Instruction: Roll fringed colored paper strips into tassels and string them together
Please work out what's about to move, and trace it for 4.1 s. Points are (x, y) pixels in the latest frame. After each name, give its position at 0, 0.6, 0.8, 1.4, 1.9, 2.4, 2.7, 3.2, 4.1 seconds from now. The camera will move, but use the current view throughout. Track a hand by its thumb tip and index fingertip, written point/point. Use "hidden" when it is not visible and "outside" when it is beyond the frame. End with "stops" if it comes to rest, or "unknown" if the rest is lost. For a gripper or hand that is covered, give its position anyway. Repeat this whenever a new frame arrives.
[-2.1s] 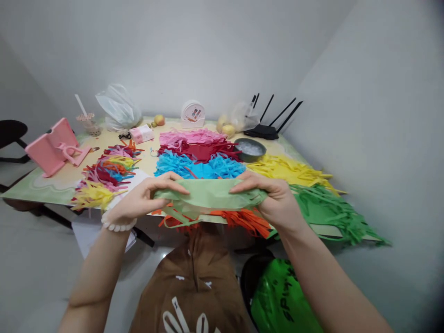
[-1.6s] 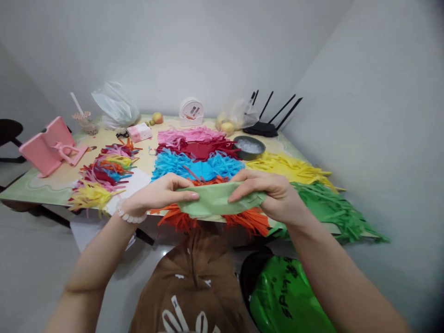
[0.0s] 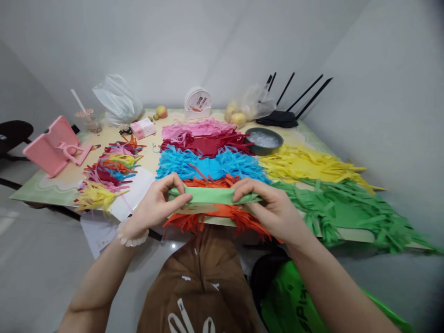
light green fringed paper tassel: (210, 196) (212, 202) (207, 202) (214, 211) (211, 212) (212, 202) (216, 201) (217, 199) (223, 214)
left hand: (192, 195)/(182, 197) (192, 198)/(187, 199) (193, 198)/(193, 194) (201, 206)/(195, 215) (200, 206)/(195, 216) (193, 196)/(196, 196) (193, 201)/(199, 207) (199, 198)/(198, 200) (200, 223)/(212, 226)
right hand: (244, 200)/(236, 204) (225, 216)/(220, 191) (242, 206)/(222, 205) (250, 211)/(227, 222) (219, 213)/(219, 217) (238, 203)/(230, 201) (241, 204)/(234, 208) (236, 200)/(231, 199) (245, 211)/(239, 216)

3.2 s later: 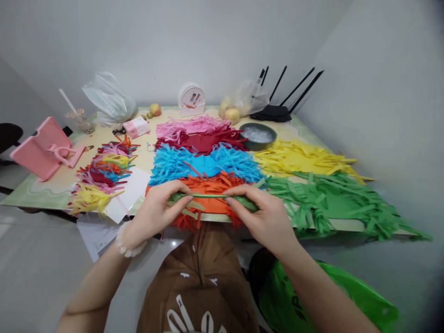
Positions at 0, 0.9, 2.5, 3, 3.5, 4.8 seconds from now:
light green fringed paper tassel: (210, 197) (215, 212) (218, 192) (210, 197) (203, 201) (192, 237)
left hand: (191, 197)/(190, 199) (192, 222)/(204, 225) (197, 190)/(203, 183) unknown
right hand: (229, 198)/(224, 196) (237, 209)/(231, 214) (221, 182)/(214, 180) (254, 127)/(257, 126) (246, 127)/(246, 131) (201, 207)/(200, 206)

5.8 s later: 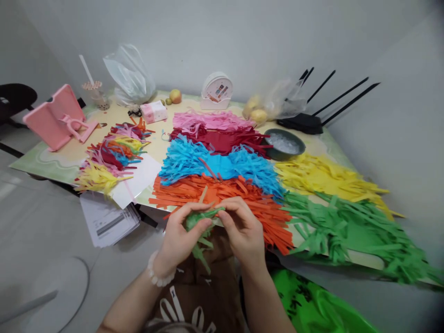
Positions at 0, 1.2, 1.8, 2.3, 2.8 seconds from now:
light green fringed paper tassel: (200, 227) (153, 249) (98, 182) hidden hidden
left hand: (208, 216)/(210, 212) (132, 223)/(134, 227) (121, 178)/(124, 176) unknown
right hand: (218, 212)/(215, 214) (178, 230)/(176, 226) (204, 249)/(200, 247) unknown

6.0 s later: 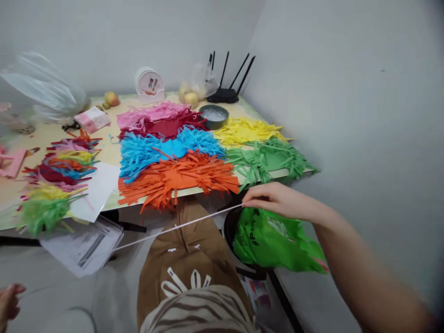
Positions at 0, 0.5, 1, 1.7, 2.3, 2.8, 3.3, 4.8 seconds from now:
thin pale pink string: (177, 228) (188, 225) (193, 208) (196, 206) (192, 206) (186, 209) (177, 192) (175, 211)
thin metal needle: hidden hidden hidden hidden hidden (218, 138) (184, 195) (181, 204)
right hand: (244, 202)/(243, 208) (190, 234)/(187, 235) (226, 152)/(229, 154) (215, 143)/(217, 140) (219, 143)/(221, 141) (216, 137)/(218, 135) (189, 191)/(189, 194) (187, 197)/(187, 203)

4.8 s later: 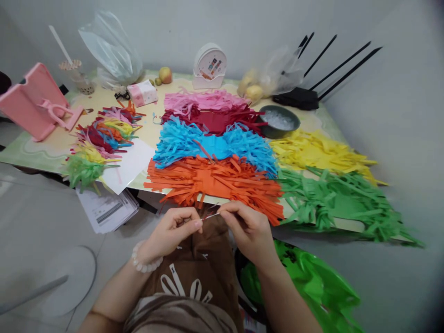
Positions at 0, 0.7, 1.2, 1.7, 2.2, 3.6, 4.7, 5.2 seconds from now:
light green fringed paper tassel: (84, 171) (84, 171) (84, 171) (84, 171) (84, 171) (53, 184) (180, 257) (178, 268)
bunch of multicolored paper tassels: (97, 142) (97, 142) (97, 142) (97, 142) (96, 147) (31, 160) (192, 233) (196, 229)
thin pale pink string: (203, 221) (206, 222) (201, 225) (188, 224) (181, 223) hidden (214, 234) (211, 240)
thin metal needle: (212, 216) (207, 215) (201, 215) hidden hidden hidden (211, 217) (207, 215)
left hand: (205, 223)/(198, 236) (208, 226)/(202, 239) (204, 219)/(202, 231) (159, 203)/(162, 205) (109, 164)/(115, 154) (8, 151)/(10, 153) (198, 218)/(194, 212) (201, 214)/(198, 216)
right hand: (223, 211)/(219, 218) (208, 215)/(207, 224) (203, 216)/(202, 221) (210, 206)/(210, 213) (194, 213)/(194, 215) (125, 147)/(128, 146) (217, 216)/(209, 212) (210, 220)/(206, 220)

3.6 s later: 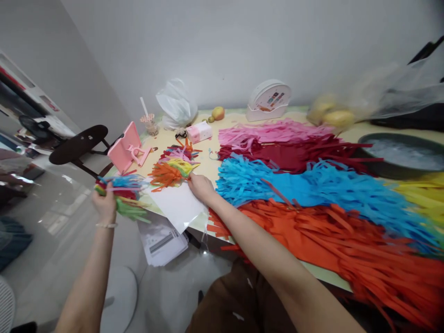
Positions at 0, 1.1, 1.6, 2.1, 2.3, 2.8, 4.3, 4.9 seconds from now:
light green fringed paper tassel: (126, 208) outside outside outside (274, 248) (316, 267) (289, 255) (309, 273)
bunch of multicolored paper tassels: (119, 190) outside outside (378, 296) (299, 235) (343, 244) (314, 238) (346, 253)
thin pale pink string: hidden outside outside (375, 287) outside (351, 239) (429, 222) (375, 263)
thin metal needle: hidden (347, 319) (333, 309) (397, 235) hidden (340, 210) hidden (352, 199)
left hand: (110, 183)/(110, 184) (315, 309)/(298, 290) (319, 304)/(311, 304) (333, 244)/(332, 247) (294, 198)/(282, 201) (317, 204)/(305, 196) (300, 199)/(299, 197) (316, 213)/(303, 204)
right hand: (188, 180)/(189, 178) (365, 326)/(335, 305) (345, 326)/(330, 317) outside/(441, 239) unknown

